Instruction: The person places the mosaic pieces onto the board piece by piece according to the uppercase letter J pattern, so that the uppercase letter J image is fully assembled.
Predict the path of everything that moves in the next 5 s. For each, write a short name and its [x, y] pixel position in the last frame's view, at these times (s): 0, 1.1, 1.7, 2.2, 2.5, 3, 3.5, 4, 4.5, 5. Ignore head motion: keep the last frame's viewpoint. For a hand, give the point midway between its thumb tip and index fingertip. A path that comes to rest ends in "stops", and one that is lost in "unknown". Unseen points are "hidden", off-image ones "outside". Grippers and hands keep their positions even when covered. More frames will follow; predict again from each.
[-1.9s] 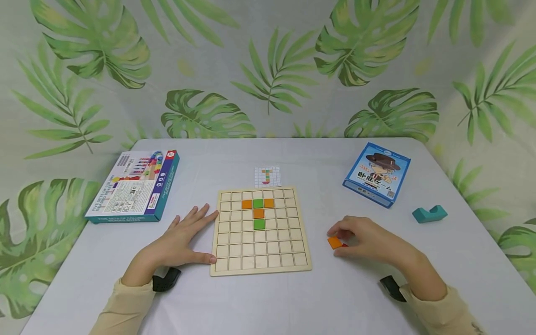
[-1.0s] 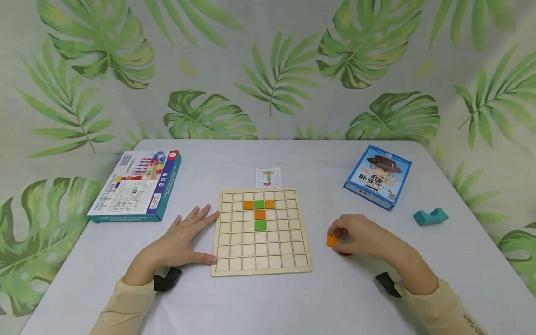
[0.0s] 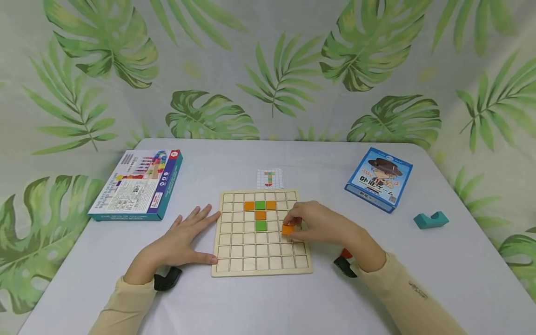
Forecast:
orange square mosaic piece: [287, 230] [265, 232] [264, 233] [262, 238] stops
right hand: [290, 232] [268, 234] [268, 234] [267, 239] [266, 240] [265, 240] [275, 236] [322, 228] [344, 249] [346, 256]

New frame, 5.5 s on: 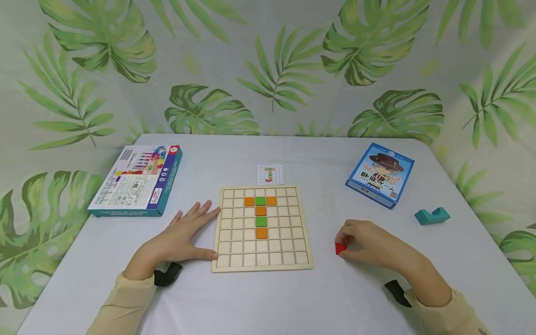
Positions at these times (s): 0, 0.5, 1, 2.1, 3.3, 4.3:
red quarter-circle mosaic piece: [340, 248] [326, 242] [299, 237] [262, 244] stops
right hand: [340, 252] [326, 245] [301, 239] [265, 245] [264, 245] [309, 231]

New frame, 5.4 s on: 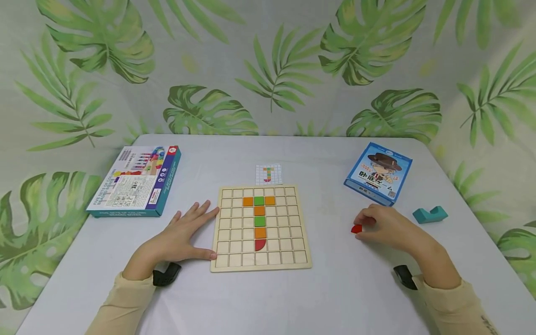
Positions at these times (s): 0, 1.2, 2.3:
red quarter-circle mosaic piece: [357, 229] [343, 225] hidden
right hand: [356, 232] [345, 226] unknown

